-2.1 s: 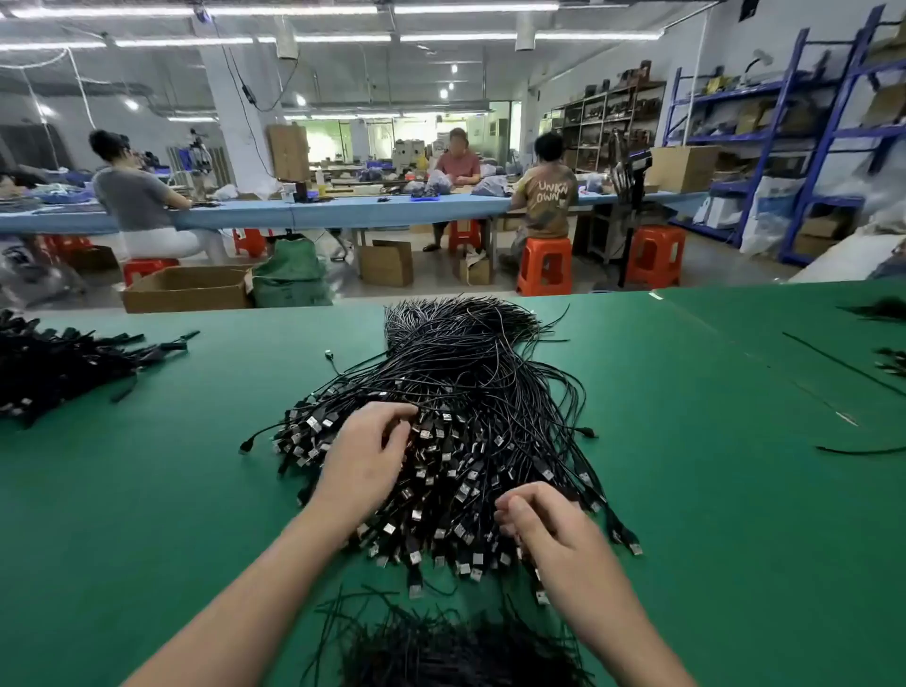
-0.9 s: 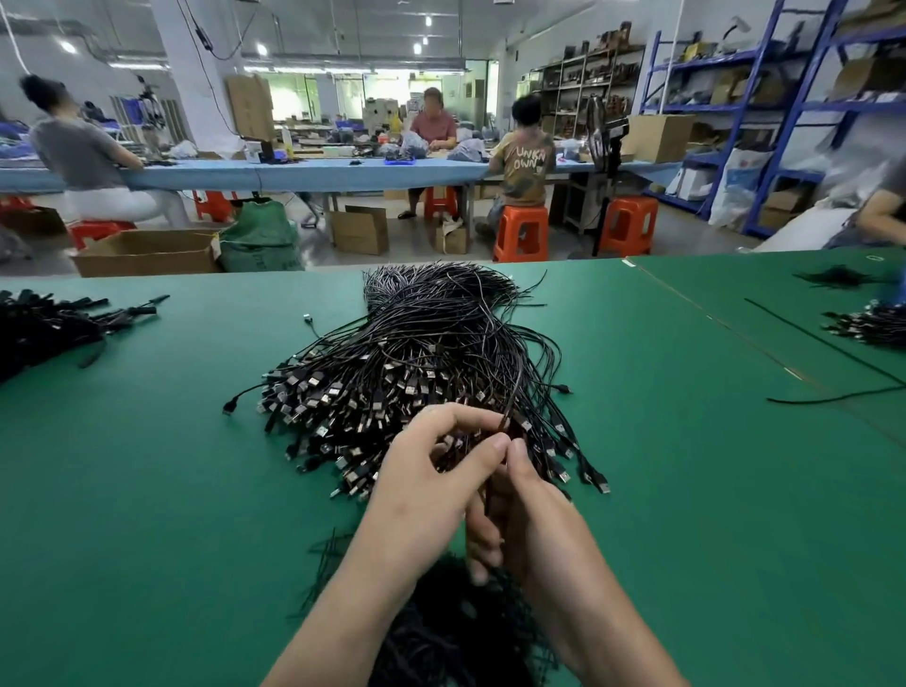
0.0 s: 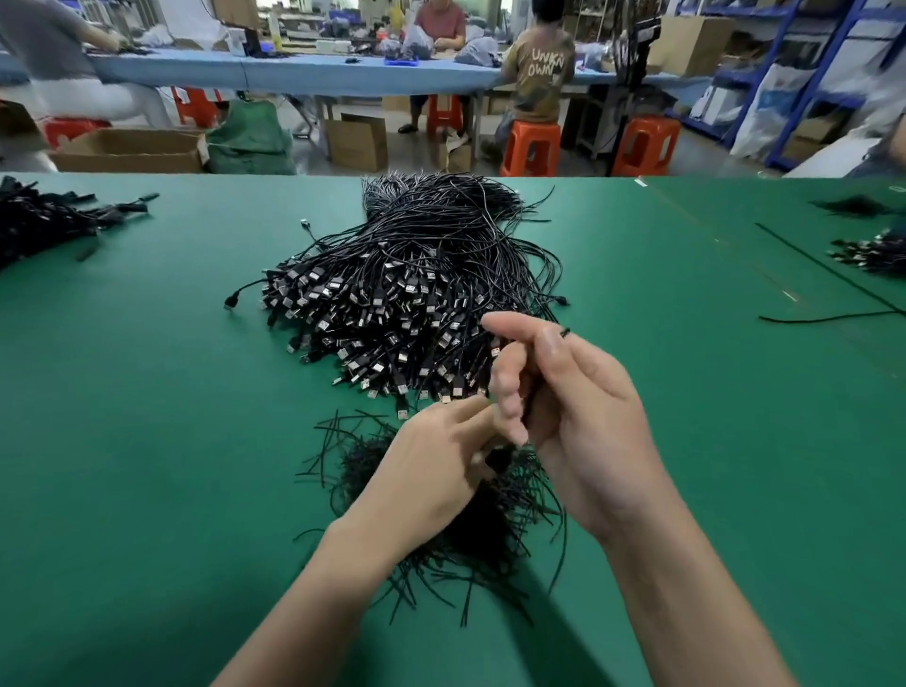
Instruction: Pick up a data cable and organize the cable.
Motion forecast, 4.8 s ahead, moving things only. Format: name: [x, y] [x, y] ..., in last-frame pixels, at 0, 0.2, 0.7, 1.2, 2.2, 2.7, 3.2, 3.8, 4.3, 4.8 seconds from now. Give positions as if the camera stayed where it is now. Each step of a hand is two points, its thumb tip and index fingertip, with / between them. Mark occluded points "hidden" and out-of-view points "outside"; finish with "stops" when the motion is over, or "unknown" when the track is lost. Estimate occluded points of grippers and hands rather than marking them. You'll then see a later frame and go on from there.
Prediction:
black USB data cable: [527, 411] [545, 380] [524, 427] [518, 355] [491, 395] [465, 424] [469, 448] [467, 430] [456, 419] [465, 417]
left hand: [473, 451]/[514, 424] [487, 415]/[509, 404] [505, 361]/[486, 370] [490, 419]/[484, 434] [475, 435]/[461, 447] [458, 410]/[459, 376] [452, 405]/[454, 416] [458, 385]/[469, 389] [471, 415]/[477, 399] [469, 423]/[469, 381]
right hand: [532, 333]/[479, 331] [548, 312]/[507, 312] [510, 361]/[482, 447] [486, 365]/[475, 385] [464, 402]/[466, 429] [447, 432]/[435, 467] [451, 423]/[443, 442] [456, 432]/[447, 473] [459, 440]/[443, 454] [463, 429]/[468, 469]

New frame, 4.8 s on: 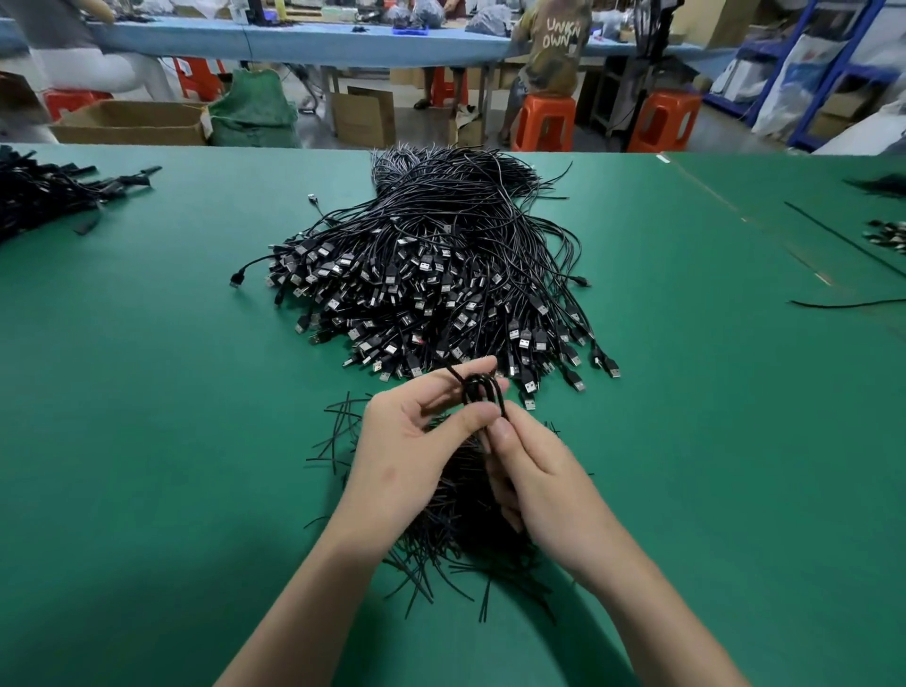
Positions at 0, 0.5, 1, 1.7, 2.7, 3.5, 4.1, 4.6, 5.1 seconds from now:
black USB data cable: [488, 404] [524, 394] [537, 389] [529, 348] [515, 388] [507, 405] [493, 428] [494, 437] [484, 436]
black twist tie: hidden hidden [463, 431] [511, 367] [516, 378] [529, 409] [514, 428] [513, 432] [502, 425]
left hand: [493, 409]/[493, 364] [467, 471]/[465, 465] [457, 434]/[459, 437] [510, 381]/[521, 356] [505, 371]/[510, 397] [512, 414]/[521, 432] [491, 422]/[488, 465] [497, 428]/[493, 463] [490, 420]/[506, 444]
right hand: [485, 417]/[491, 459] [524, 401]/[517, 443] [534, 401]/[528, 444] [527, 356]/[521, 401] [512, 382]/[493, 418] [507, 418]/[517, 470] [489, 432]/[488, 475] [493, 444]/[488, 472] [486, 441]/[477, 476]

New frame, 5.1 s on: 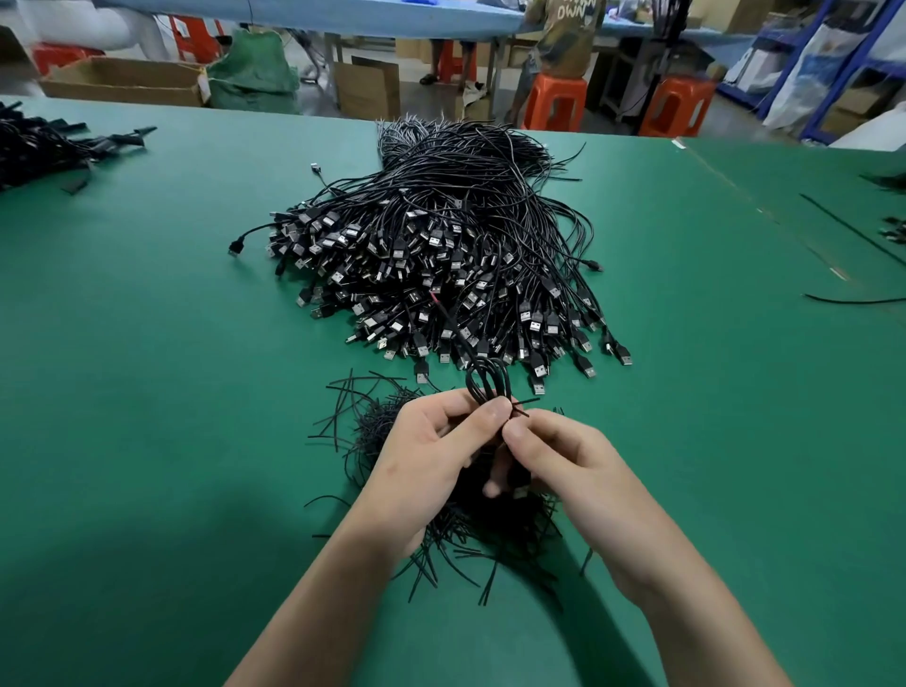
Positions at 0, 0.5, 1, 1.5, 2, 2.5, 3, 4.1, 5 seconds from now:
black USB data cable: [501, 418] [493, 426] [496, 419] [516, 379] [516, 389] [507, 395] [500, 417] [504, 390] [535, 385]
black twist tie: [521, 407] [498, 409] [501, 402] [533, 376] [523, 397] [515, 402] [516, 398] [510, 403] [538, 395]
left hand: [508, 401]/[524, 427] [504, 407]/[504, 440] [499, 399]/[520, 417] [484, 395]/[516, 377] [511, 414]/[481, 326] [510, 420]/[514, 371] [496, 382]/[515, 394] [503, 408]/[494, 333] [527, 408]/[506, 338]
right hand: [504, 423]/[492, 459] [502, 402]/[514, 408] [504, 399]/[513, 406] [541, 364]/[542, 381] [540, 380]/[540, 397] [530, 389]/[543, 422] [527, 382]/[538, 425] [525, 382]/[533, 423] [543, 375]/[560, 418]

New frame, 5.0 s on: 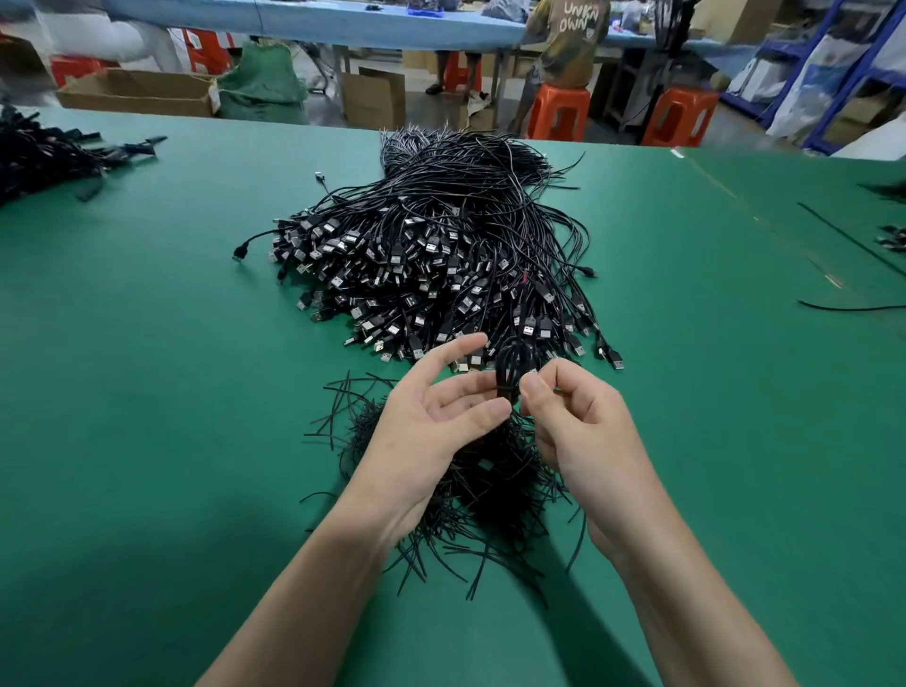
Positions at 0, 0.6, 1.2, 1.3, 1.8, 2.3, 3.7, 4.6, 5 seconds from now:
black USB data cable: [512, 382] [546, 399] [639, 401] [653, 396] [662, 414] stops
black USB data cable: hidden hidden hidden hidden hidden hidden [548, 405] [615, 319] [507, 367]
black twist tie: [517, 392] [586, 393] [637, 394] [639, 396] [651, 406] [663, 416] stops
left hand: [511, 407]/[493, 340] [513, 385]/[549, 381] [436, 278]/[449, 257] [412, 267]/[410, 241] [403, 250]/[401, 244] [400, 242]/[389, 242] [528, 461]/[492, 477] [568, 360]/[555, 371] [501, 279]/[488, 298]
right hand: [528, 376]/[544, 417] [542, 369]/[542, 390] [642, 383]/[642, 379] [662, 394]/[662, 390] [612, 402]/[606, 396] [551, 397]/[532, 407] [548, 344]/[514, 366] [632, 222]/[579, 225] [506, 309]/[459, 392]

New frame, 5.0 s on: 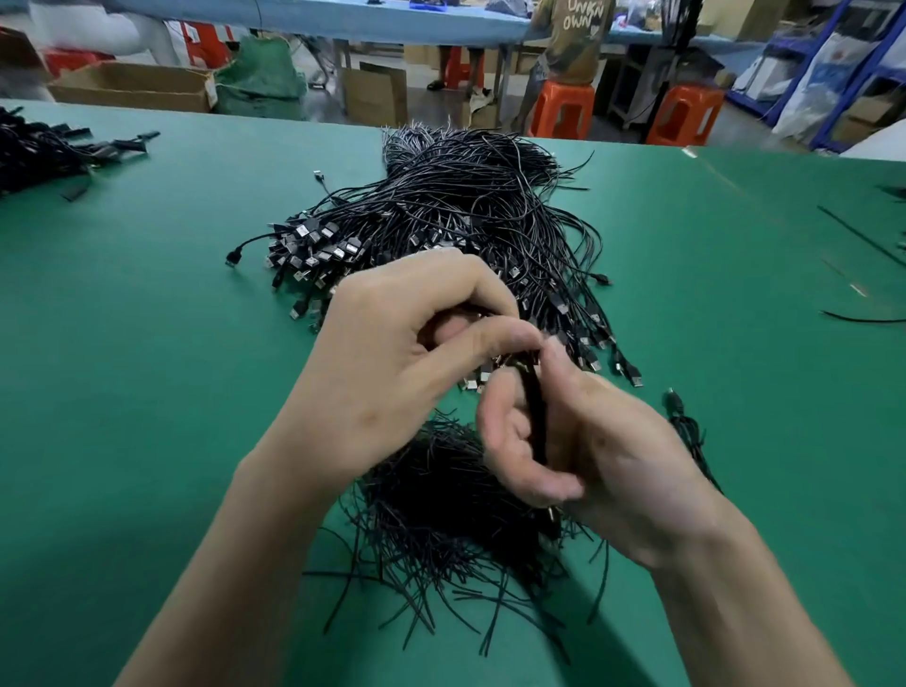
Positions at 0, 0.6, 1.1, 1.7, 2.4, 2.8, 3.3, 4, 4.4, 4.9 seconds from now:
black USB data cable: [535, 411] [536, 372] [588, 377] [528, 433] [529, 491] [497, 415] [533, 374] [543, 383] [539, 369] [552, 371]
left hand: [528, 306]/[512, 326] [542, 356]/[520, 375] [545, 389]/[572, 427] [530, 377]/[504, 375] [510, 403]/[504, 401] [498, 358]/[492, 362] [526, 319]/[513, 367] [543, 326]/[560, 336] [557, 348]/[569, 348] [453, 431]/[407, 456]
right hand: [534, 342]/[479, 442] [548, 323]/[525, 401] [602, 301]/[546, 311] [514, 388]/[464, 436] [483, 424]/[444, 450] [509, 394]/[508, 404] [516, 376]/[514, 428] [532, 360]/[530, 414] [529, 376]/[518, 424] [542, 381]/[564, 439]

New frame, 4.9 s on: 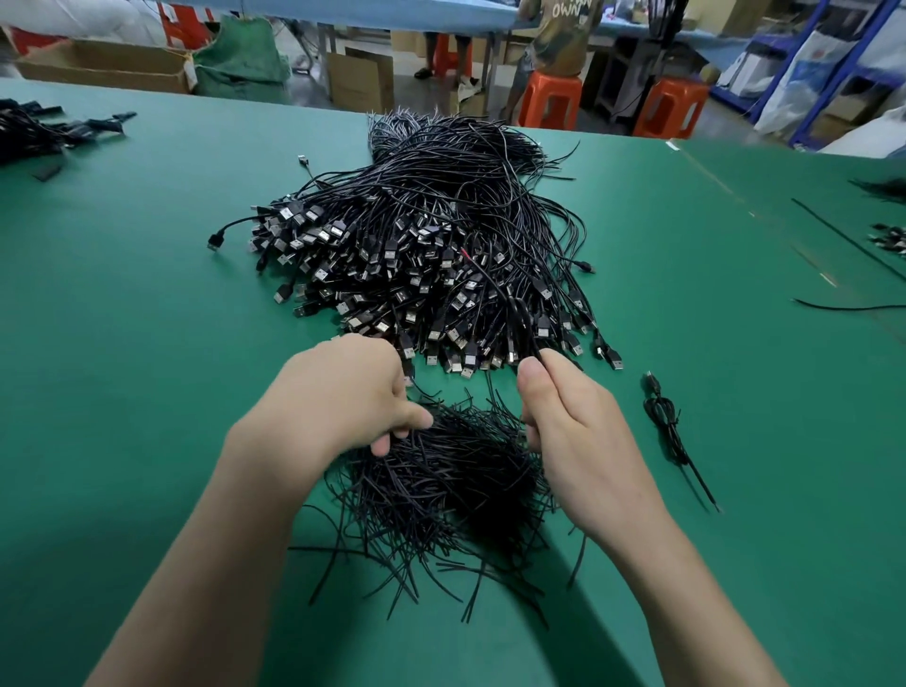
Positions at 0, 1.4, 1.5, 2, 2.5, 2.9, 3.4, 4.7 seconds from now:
black USB data cable: [532, 347] [516, 361] [521, 360] [551, 349] [553, 349] [569, 340] [572, 350] [556, 384]
black twist tie: hidden [496, 354] [501, 353] [528, 336] [539, 349] [553, 347] [559, 374] [570, 370]
left hand: [437, 410]/[392, 434] [487, 349]/[510, 348] [489, 344]/[519, 331] [509, 328]/[525, 304] [541, 340]/[553, 310] [544, 344]/[564, 336] [545, 372]/[563, 346] [552, 367]/[564, 398]
right hand: [523, 356]/[543, 413] [510, 379]/[517, 426] [518, 378]/[522, 419] [543, 364]/[528, 406] [549, 357]/[525, 400] [558, 356]/[558, 411] [562, 346]/[561, 408] [544, 377]/[558, 430]

